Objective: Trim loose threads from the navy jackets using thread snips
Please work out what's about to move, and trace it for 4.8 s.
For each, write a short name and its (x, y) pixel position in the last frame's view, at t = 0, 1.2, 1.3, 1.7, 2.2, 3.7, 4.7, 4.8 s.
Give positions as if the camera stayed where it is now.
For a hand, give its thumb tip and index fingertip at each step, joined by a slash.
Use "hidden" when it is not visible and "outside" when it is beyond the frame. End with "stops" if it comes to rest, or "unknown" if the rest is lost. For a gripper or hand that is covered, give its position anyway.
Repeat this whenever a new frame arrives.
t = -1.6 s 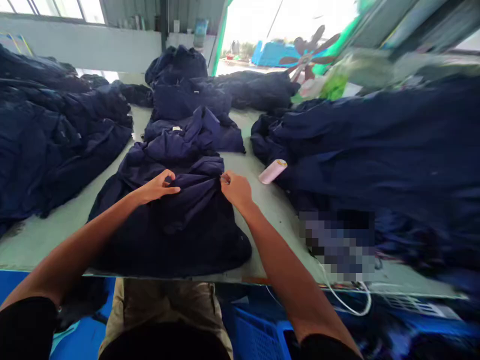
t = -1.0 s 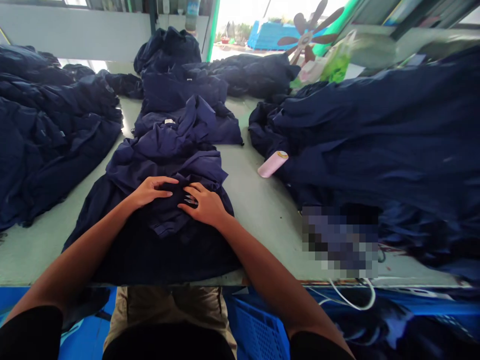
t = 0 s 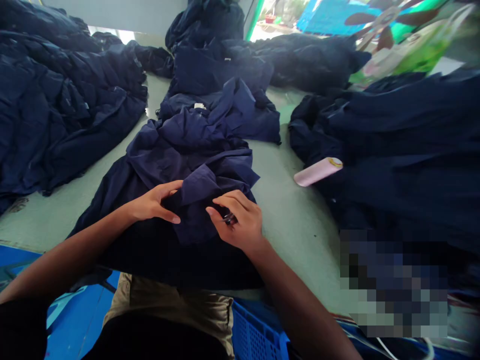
navy jacket: (184, 175) (173, 174) (173, 170) (174, 177) (177, 176) (175, 177) (179, 178) (179, 178)
black metal thread snips: (229, 217) (231, 215) (234, 213) (232, 221) (226, 211) (215, 236) (221, 222) (220, 222)
left hand: (183, 223)/(198, 188) (175, 196)/(188, 189) (178, 214)/(189, 178) (190, 215)/(194, 217) (187, 216)/(189, 212) (182, 222)/(181, 221) (189, 220)/(200, 217) (190, 233)/(201, 215)
right hand: (208, 208)/(212, 204) (212, 205)/(216, 214) (216, 202)/(219, 211) (215, 207)/(217, 214) (206, 203)/(215, 216) (188, 238)/(193, 212) (192, 226)/(206, 220) (195, 221)/(205, 218)

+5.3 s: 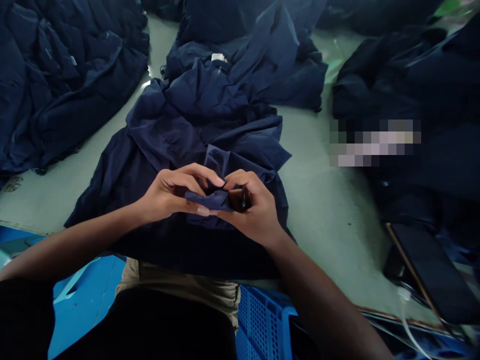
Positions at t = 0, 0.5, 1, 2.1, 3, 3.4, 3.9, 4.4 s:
black metal thread snips: (245, 199) (258, 183) (234, 198) (227, 214) stops
left hand: (208, 217)/(202, 206) (209, 211)/(221, 201) (205, 230)/(217, 225) (201, 231)/(208, 219) (202, 231)/(206, 218) stops
right hand: (206, 211)/(226, 193) (244, 184)/(241, 180) (230, 201)/(222, 193) (215, 223)/(212, 218) stops

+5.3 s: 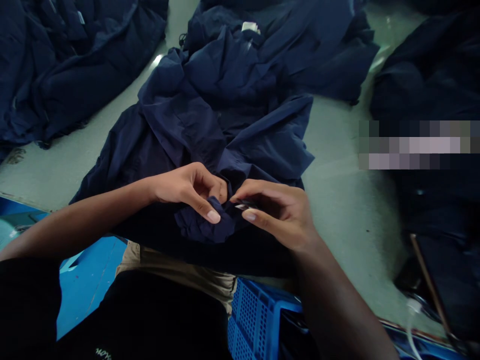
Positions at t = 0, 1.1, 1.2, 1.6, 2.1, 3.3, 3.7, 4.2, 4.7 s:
black metal thread snips: (251, 206) (311, 196) (314, 198) (280, 191) (278, 196) (280, 188) (275, 193) stops
left hand: (218, 227)/(210, 214) (226, 197)/(207, 189) (226, 197)/(204, 187) (227, 210)/(211, 190) (231, 226)/(224, 209) (236, 221)/(234, 174) (231, 219)/(248, 172) (224, 224)/(258, 172) (231, 227)/(231, 204)
right hand: (236, 211)/(233, 205) (263, 190)/(279, 202) (263, 191)/(276, 204) (247, 204)/(245, 183) (242, 193)/(246, 203) (248, 187)/(254, 200) (243, 189)/(252, 207) (243, 192)/(248, 208) (239, 198)/(243, 209)

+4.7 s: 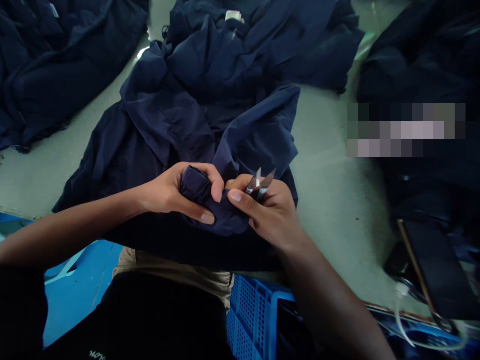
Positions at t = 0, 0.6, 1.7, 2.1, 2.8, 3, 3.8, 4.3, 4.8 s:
black metal thread snips: (259, 187) (267, 185) (251, 196) (250, 195) stops
left hand: (217, 225)/(217, 201) (224, 215)/(222, 191) (224, 206)/(227, 185) stops
right hand: (224, 194)/(230, 205) (266, 195)/(251, 170) (232, 195)/(228, 190) (233, 196)/(228, 191) stops

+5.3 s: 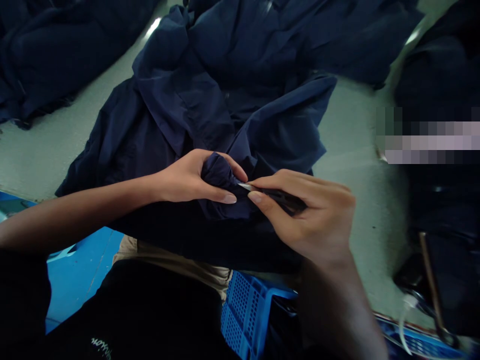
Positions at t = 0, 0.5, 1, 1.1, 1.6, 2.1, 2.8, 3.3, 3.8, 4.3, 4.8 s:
black metal thread snips: (271, 194) (274, 193) (270, 195) (270, 195) (279, 190) (286, 182) (322, 179) (304, 189) (281, 183) (289, 179) (280, 191)
left hand: (240, 203)/(244, 181) (242, 203)/(246, 180) (239, 204)/(245, 181) (239, 204)/(246, 181) (238, 202)/(247, 180) (237, 194)/(248, 172) (240, 201)/(258, 178) (246, 206)/(242, 193) (241, 207)/(265, 177) (240, 204)/(245, 185) (241, 205)/(241, 188)
right hand: (252, 190)/(248, 192) (253, 187)/(251, 190) (253, 190)/(246, 192) (253, 189)/(247, 191) (256, 186)/(254, 184) (280, 181)/(277, 173) (270, 184)/(271, 186) (260, 187)/(263, 199) (245, 182)/(239, 183) (262, 188)/(268, 174) (256, 193)/(258, 175)

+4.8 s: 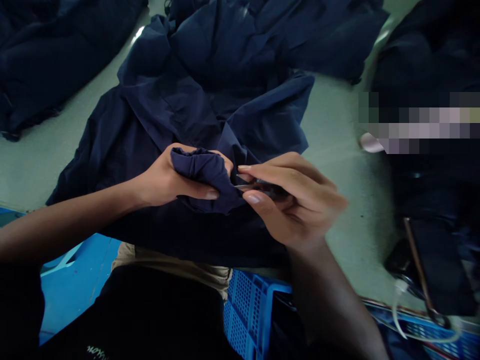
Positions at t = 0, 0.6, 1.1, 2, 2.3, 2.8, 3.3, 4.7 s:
black metal thread snips: (261, 187) (253, 192) (251, 192) (253, 190) (250, 190) stops
left hand: (225, 203)/(225, 186) (222, 207)/(222, 193) (222, 206)/(224, 190) (221, 208)/(224, 190) (226, 208)/(221, 195) (225, 207)/(215, 192) stops
right hand: (240, 190)/(239, 173) (233, 197)/(237, 178) (233, 192)/(237, 184) (238, 189)/(241, 182) (236, 189)/(242, 183) (236, 189)/(240, 182) stops

